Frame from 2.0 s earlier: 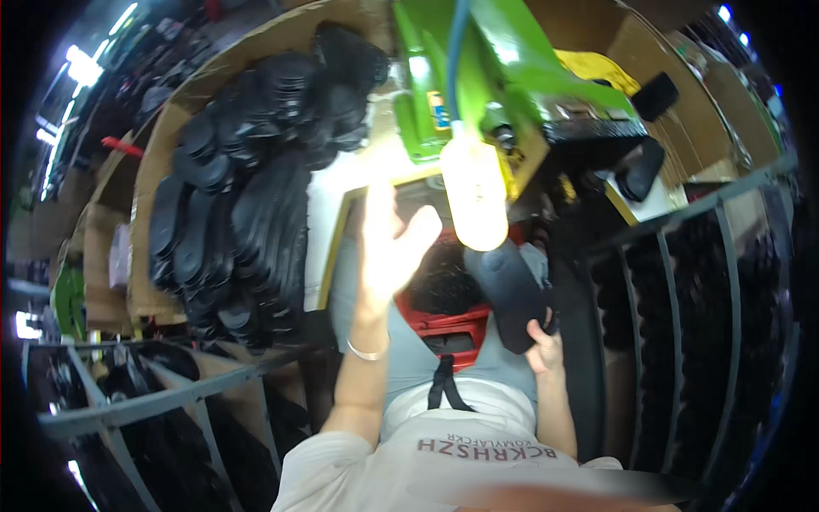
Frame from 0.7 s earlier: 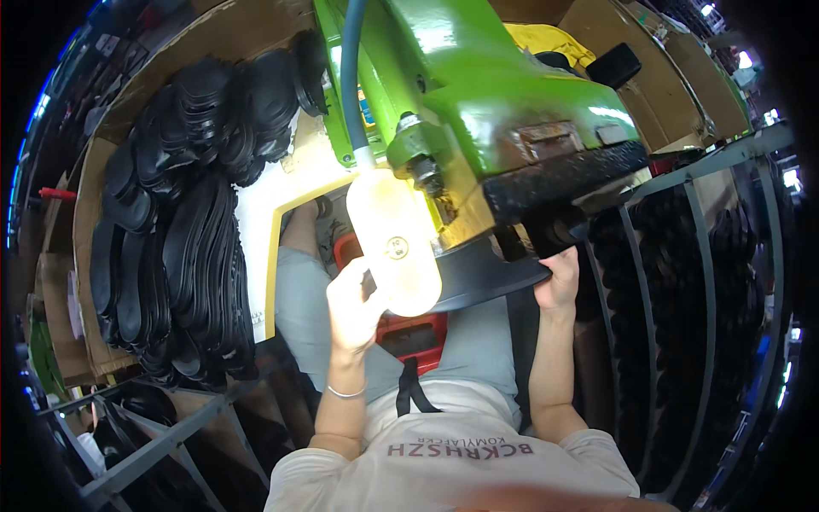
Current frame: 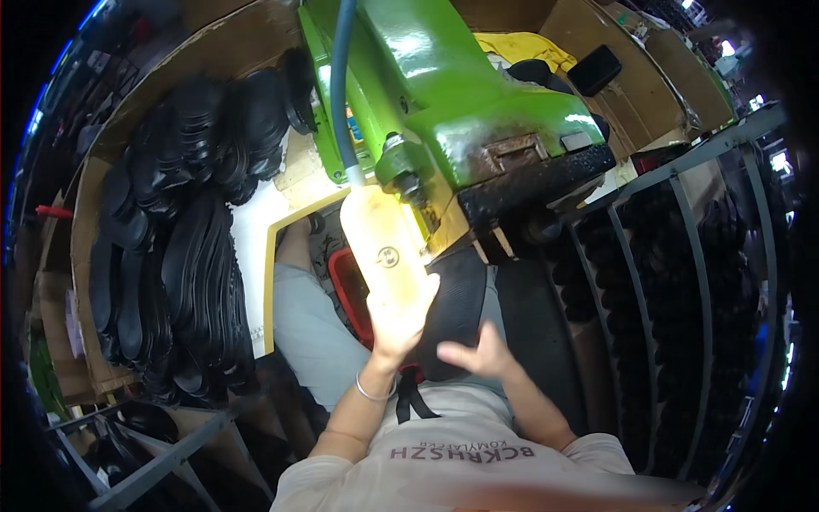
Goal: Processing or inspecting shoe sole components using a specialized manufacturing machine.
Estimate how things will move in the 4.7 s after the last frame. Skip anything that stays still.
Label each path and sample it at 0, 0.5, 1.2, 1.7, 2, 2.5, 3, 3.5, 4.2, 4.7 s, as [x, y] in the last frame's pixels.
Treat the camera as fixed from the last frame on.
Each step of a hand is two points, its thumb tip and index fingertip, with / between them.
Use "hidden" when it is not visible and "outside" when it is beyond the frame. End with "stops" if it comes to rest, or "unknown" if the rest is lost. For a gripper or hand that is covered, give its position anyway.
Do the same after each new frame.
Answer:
black rubber shoe sole: [453, 307] [496, 282] [425, 317] [463, 280] [400, 302] [448, 318] [495, 304] [485, 284] [464, 274] [415, 299]
left hand: [431, 282]/[422, 264] [422, 282]/[416, 274] [378, 351]/[365, 344] [399, 279]/[401, 267] [348, 295]/[341, 282] [440, 353]/[431, 346] [394, 265]/[400, 273] [428, 307]/[416, 276] [401, 270]/[399, 256] [370, 300]/[348, 291]
right hand: [443, 347]/[445, 318] [560, 244]/[562, 228] [437, 278]/[455, 231] [533, 213]/[533, 207] [481, 252]/[488, 245] [438, 272]/[464, 234] [544, 264]/[565, 238] [553, 249]/[554, 232] [536, 212]/[536, 202] [489, 255]/[494, 241]

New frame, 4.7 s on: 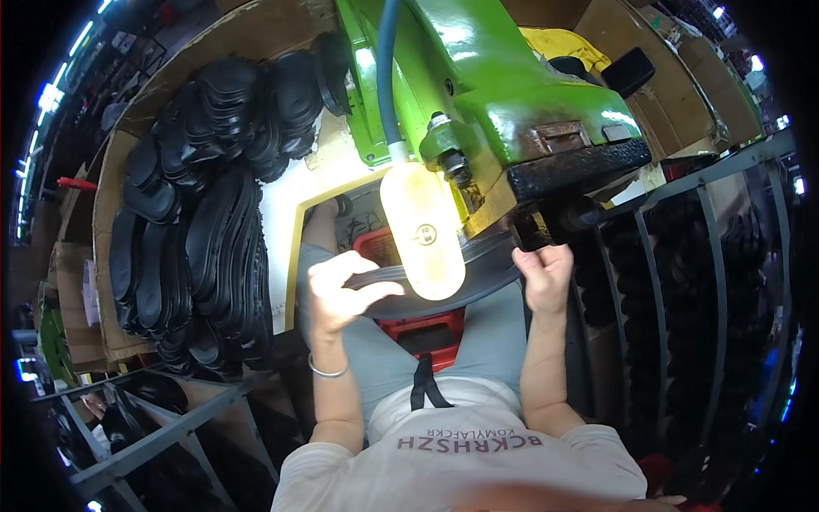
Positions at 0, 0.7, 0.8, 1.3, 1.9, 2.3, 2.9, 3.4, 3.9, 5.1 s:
black rubber shoe sole: [442, 284] [404, 303] [463, 306] [661, 195] [627, 140] stops
black rubber shoe sole: [333, 73] [333, 73] [333, 73] [369, 197] [408, 316] [479, 322] [512, 299] [495, 265] [498, 264] [456, 304]
left hand: [396, 282]/[375, 272] [347, 288]/[344, 276] [337, 247]/[338, 233] [317, 137]/[292, 128] [351, 332]/[361, 314] [463, 305]/[469, 277] [473, 266]/[467, 254] [438, 271]/[426, 250] [446, 277]/[427, 235] [443, 276]/[438, 267]
right hand: [517, 247]/[523, 233] [484, 277]/[480, 255] [532, 270]/[529, 252] [648, 225]/[659, 218] [476, 323]/[476, 289] [478, 354]/[480, 345] [539, 341]/[549, 311] [564, 230]/[567, 210] [566, 218]/[576, 194] [471, 273]/[479, 269]

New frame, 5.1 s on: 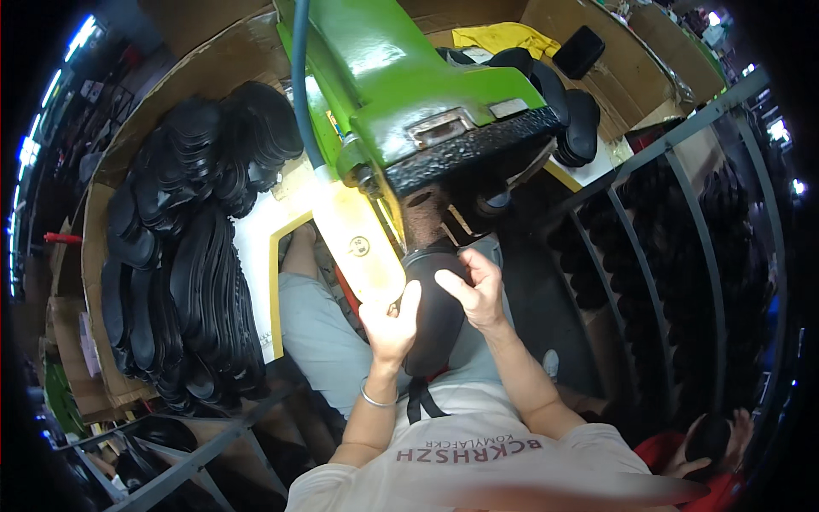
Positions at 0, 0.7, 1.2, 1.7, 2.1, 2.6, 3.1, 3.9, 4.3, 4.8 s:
black rubber shoe sole: [433, 310] [492, 290] [483, 292] [459, 277] [405, 300] [464, 268] [402, 309] [438, 308] [485, 255] [386, 291]
left hand: [414, 284]/[408, 276] [450, 267]/[445, 274] [430, 273]/[428, 278] [392, 283]/[385, 270] [350, 321]/[334, 308] [410, 278]/[394, 272] [359, 337]/[345, 331] [395, 296]/[376, 275] [412, 275]/[388, 259] [330, 324]/[306, 320]
right hand: [441, 277]/[448, 272] [530, 325]/[532, 307] [534, 332]/[536, 307] [525, 225]/[523, 214] [460, 253]/[467, 233] [527, 204]/[530, 200] [434, 259]/[440, 240] [484, 318]/[486, 306] [545, 221]/[550, 205] [438, 258]/[454, 242]

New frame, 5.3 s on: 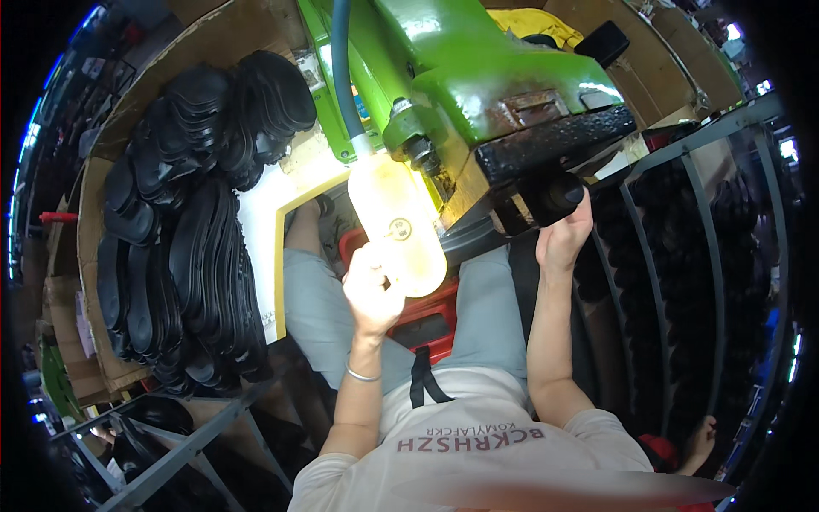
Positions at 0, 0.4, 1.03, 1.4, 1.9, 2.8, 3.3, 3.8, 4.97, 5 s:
black rubber shoe sole: [471, 238] [400, 270] [465, 243] [451, 236] [485, 232] [457, 268] [491, 255] [443, 262] [580, 80] [578, 81]
left hand: [397, 268]/[387, 250] [334, 296]/[314, 285] [387, 269]/[380, 262] [382, 271]/[366, 258] [441, 251]/[429, 229] [396, 300]/[393, 295] [444, 278]/[420, 267] [395, 267]/[372, 259] [331, 248]/[331, 248] [323, 242]/[324, 242]
right hand: [549, 191]/[561, 180] [473, 237]/[489, 221] [542, 204]/[550, 189] [514, 190]/[527, 178] [563, 180]/[574, 170] [514, 240]/[521, 216] [537, 224]/[547, 212] [497, 218]/[509, 204] [581, 91]/[593, 90] [581, 93]/[592, 90]

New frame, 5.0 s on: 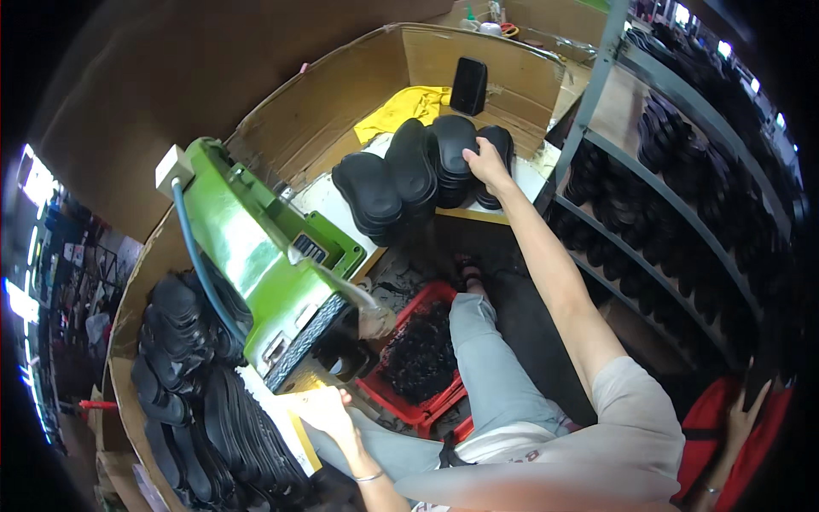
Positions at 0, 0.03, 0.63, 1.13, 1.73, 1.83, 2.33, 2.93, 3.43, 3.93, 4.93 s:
black rubber shoe sole: [454, 143] [453, 145] [440, 161] stops
black rubber shoe sole: hidden hidden [228, 277] [232, 290] [408, 406] [424, 393] [450, 374] [382, 384] [357, 420] [368, 396] [449, 357]
left hand: [327, 389]/[328, 389] [319, 387]/[321, 387] [266, 289]/[236, 289] [278, 324]/[263, 325] [382, 399]/[366, 388] [408, 386]/[401, 372] [415, 365]/[409, 367] [360, 399]/[347, 388] [356, 445]/[345, 440] [345, 410]/[334, 400] [413, 367]/[403, 361]
right hand: [464, 150]/[476, 138] [464, 152]/[475, 139] [479, 192]/[483, 176] [451, 351]/[447, 342] [458, 408]/[447, 379] [470, 406]/[463, 388] [517, 383]/[507, 355] [454, 299]/[450, 273] [407, 356]/[396, 336] [435, 318]/[438, 298] [523, 354]/[517, 338]

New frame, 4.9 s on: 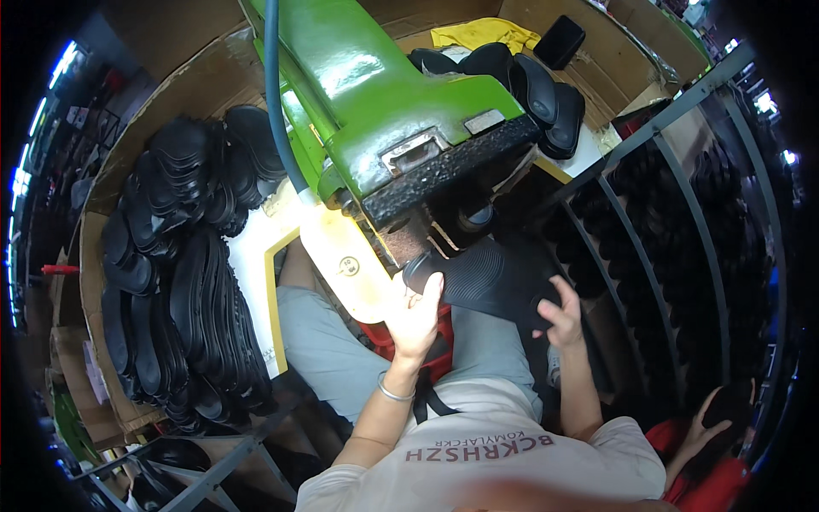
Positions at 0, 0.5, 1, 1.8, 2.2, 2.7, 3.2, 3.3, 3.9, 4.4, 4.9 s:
black rubber shoe sole: [486, 279] [482, 295] [487, 295] [487, 275] [455, 278] [478, 266] [381, 319] [380, 322] [476, 269] [390, 315] [451, 291]
left hand: [438, 279]/[429, 269] [421, 275]/[421, 279] [430, 264]/[427, 267] [423, 283]/[407, 265] [386, 300]/[379, 291] [412, 280]/[398, 263] [327, 329]/[313, 329] [335, 343]/[316, 345] [420, 266]/[406, 252] [339, 321]/[318, 328] [403, 279]/[400, 278]
right hand: [543, 306]/[539, 288] [528, 330]/[522, 314] [517, 344]/[510, 321] [547, 264]/[543, 252] [521, 219]/[515, 210] [546, 214]/[542, 210] [433, 271]/[426, 244] [424, 279]/[418, 252] [546, 201]/[544, 199] [458, 258]/[455, 233] [516, 212]/[511, 208]

